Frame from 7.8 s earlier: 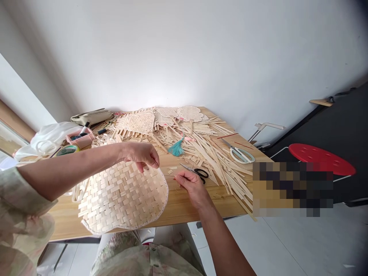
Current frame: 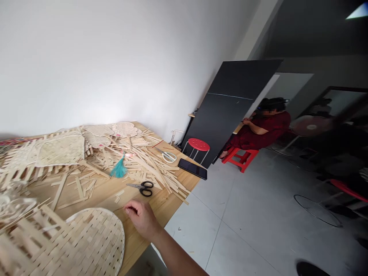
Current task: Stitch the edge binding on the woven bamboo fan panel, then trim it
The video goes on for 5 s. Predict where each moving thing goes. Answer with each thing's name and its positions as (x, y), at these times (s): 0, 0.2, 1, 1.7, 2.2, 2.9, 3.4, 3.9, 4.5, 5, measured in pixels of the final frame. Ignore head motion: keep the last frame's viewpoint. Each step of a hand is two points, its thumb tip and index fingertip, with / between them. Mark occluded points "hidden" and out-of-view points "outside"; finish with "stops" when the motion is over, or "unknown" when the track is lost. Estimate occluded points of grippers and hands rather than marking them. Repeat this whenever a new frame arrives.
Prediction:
woven bamboo fan panel: (72, 249) (72, 249) (72, 249) outside outside (38, 268) stops
sewing needle: hidden hidden hidden hidden hidden hidden hidden (106, 219) (100, 225) (69, 241)
thin dark red thread: hidden hidden (120, 221) hidden hidden (120, 229) (113, 256) (113, 257) (111, 260) (117, 251)
right hand: (130, 209)/(124, 211) (129, 209)/(125, 209) outside (116, 231)/(123, 231) (112, 221)/(119, 221) (133, 195)/(136, 193) (111, 210)/(115, 210) (109, 210)/(115, 207) (103, 224)/(107, 227) (128, 231)/(126, 233)

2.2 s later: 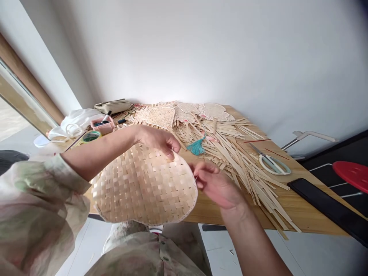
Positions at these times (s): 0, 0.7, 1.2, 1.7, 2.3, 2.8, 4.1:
woven bamboo fan panel: (144, 184) (146, 169) stops
sewing needle: hidden hidden hidden (187, 169) (182, 171) (165, 165) (163, 177)
thin dark red thread: hidden (195, 184) (185, 197) (186, 197) (185, 197) (184, 197) (172, 182)
left hand: (171, 162)/(167, 158) (157, 186)/(158, 192) (181, 185)/(187, 184) (187, 172)/(188, 171) (183, 168)/(181, 171) (163, 166)/(164, 170) (162, 177)/(159, 180)
right hand: (196, 173)/(198, 177) (222, 165)/(222, 166) (196, 164)/(196, 167) (192, 165)/(195, 166) (184, 171)/(185, 175) (191, 194)/(190, 194) (173, 179)/(173, 181)

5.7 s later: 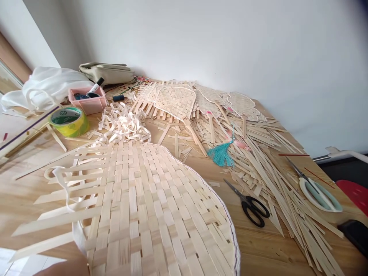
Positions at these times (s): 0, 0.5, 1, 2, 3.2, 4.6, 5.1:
sewing needle: hidden hidden hidden (185, 209) (190, 215) (186, 212) (186, 212)

